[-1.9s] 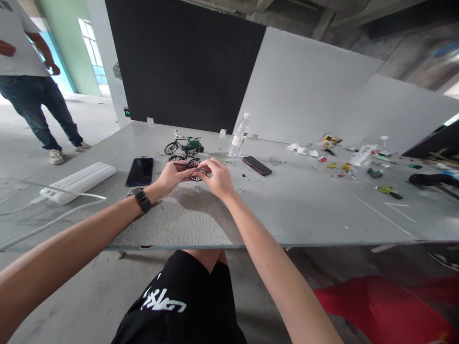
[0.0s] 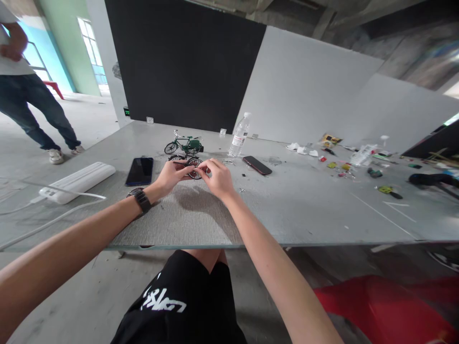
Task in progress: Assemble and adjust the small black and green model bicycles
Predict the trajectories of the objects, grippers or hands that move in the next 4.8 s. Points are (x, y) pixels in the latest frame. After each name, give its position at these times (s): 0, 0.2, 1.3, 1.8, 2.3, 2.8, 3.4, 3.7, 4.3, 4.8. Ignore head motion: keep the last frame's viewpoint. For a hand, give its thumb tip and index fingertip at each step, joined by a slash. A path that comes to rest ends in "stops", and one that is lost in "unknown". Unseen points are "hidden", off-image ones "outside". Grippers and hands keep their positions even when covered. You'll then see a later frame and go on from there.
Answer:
left hand: (196, 166)/(196, 167) (196, 166)/(196, 167) (196, 165)/(195, 167) (196, 166)/(195, 166) (195, 164)/(195, 164) (198, 168)/(197, 166) (201, 168)/(202, 170) (197, 163)/(200, 169) (197, 164)/(201, 159) (197, 164)/(200, 159)
right hand: (196, 168)/(198, 170) (197, 168)/(197, 170) (197, 167)/(199, 170) (197, 168)/(199, 169) (200, 167)/(199, 164) (200, 163)/(202, 166) (199, 165)/(202, 168) (199, 165)/(202, 168) (199, 166)/(201, 170) (197, 166)/(199, 158)

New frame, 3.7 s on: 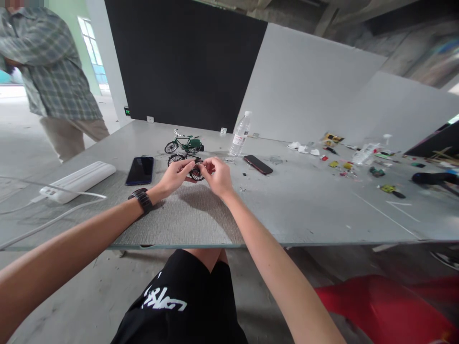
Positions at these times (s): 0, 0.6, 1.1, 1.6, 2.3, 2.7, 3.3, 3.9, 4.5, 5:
left hand: (198, 162)/(200, 168) (197, 163)/(202, 158) (197, 164)/(201, 158) (188, 154)/(185, 157) (191, 161)/(190, 170) (192, 164)/(187, 176) (193, 165)/(189, 176) (193, 165)/(189, 176) (197, 166)/(191, 176) (199, 171)/(192, 176)
right hand: (200, 165)/(202, 167) (199, 166)/(201, 169) (198, 165)/(199, 157) (197, 166)/(198, 165) (192, 174)/(190, 168) (196, 171)/(193, 172) (197, 170)/(195, 174) (196, 171)/(195, 175) (199, 168)/(196, 171) (201, 168)/(199, 171)

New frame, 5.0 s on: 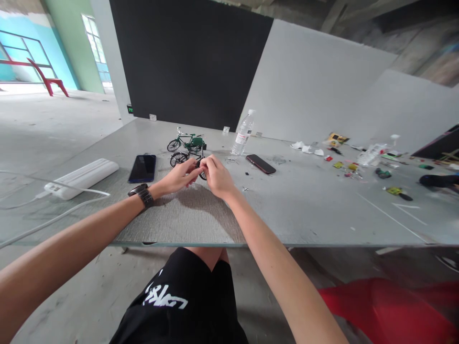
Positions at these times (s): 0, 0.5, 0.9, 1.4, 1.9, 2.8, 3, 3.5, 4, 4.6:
black model wheel with fork: (204, 170) (204, 169) (203, 170) (204, 170) (204, 163) (201, 163) (198, 166) (197, 161) stops
left hand: (202, 169)/(195, 174) (202, 169)/(199, 173) (202, 169)/(200, 172) (202, 169)/(200, 173) (199, 162)/(197, 165) (196, 159)/(197, 157) (194, 156)/(194, 158) stops
right hand: (203, 166)/(201, 170) (203, 165)/(201, 170) (203, 166)/(202, 170) (203, 166)/(202, 170) (211, 159)/(210, 154) (210, 160)/(207, 158) (206, 163)/(201, 158) (206, 165)/(203, 152) (207, 169)/(203, 161) (201, 169)/(205, 163)

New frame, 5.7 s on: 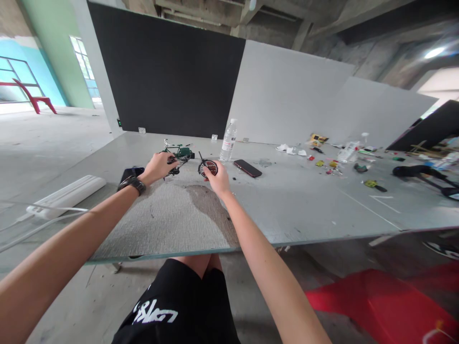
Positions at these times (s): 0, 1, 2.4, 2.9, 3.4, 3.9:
black model bicycle frame: (174, 165) (177, 173) (177, 175) (177, 176) (176, 177) (176, 180)
left hand: (181, 162)/(177, 162) (181, 163)/(180, 161) (181, 162)/(178, 166) (179, 164)/(176, 164) (178, 161)/(184, 154) (183, 168)/(187, 165)

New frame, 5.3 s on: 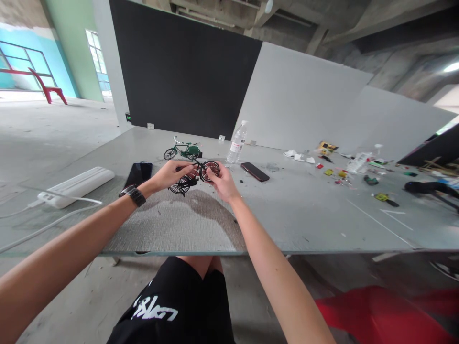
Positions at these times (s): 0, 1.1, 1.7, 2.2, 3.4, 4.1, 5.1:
black model bicycle frame: (184, 179) (176, 190) (175, 194) (178, 193) (182, 195) stops
black model wheel with fork: (209, 171) (200, 193) (202, 193) (204, 195) stops
small silver handlebar piece: hidden (239, 196) (239, 196) (239, 196) (208, 179) (200, 179) (203, 183)
left hand: (196, 166)/(198, 173) (191, 189)/(185, 191) (195, 195)/(185, 196) (200, 193)/(189, 195) stops
right hand: (206, 168)/(207, 166) (193, 193)/(199, 188) (195, 195)/(200, 190) (234, 187)/(231, 185) (211, 178)/(207, 175) (203, 180)/(197, 180) (203, 183)/(203, 184)

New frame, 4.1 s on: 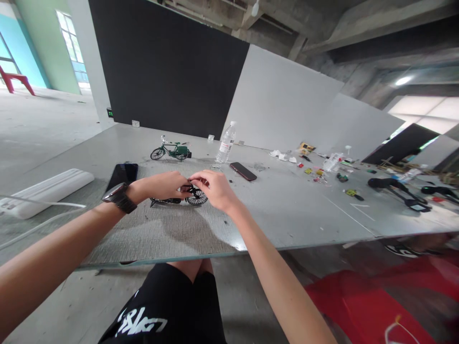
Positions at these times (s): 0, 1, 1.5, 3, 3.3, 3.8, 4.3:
small silver handlebar piece: (190, 181) (193, 184) (197, 185) (198, 187) (196, 187) (194, 188) (192, 187)
right hand: (192, 181)/(186, 181) (193, 184)/(193, 185) (203, 190)/(201, 185) (203, 190)/(200, 185) (194, 202)/(198, 189) (189, 203)/(196, 189) (188, 201)/(194, 184)

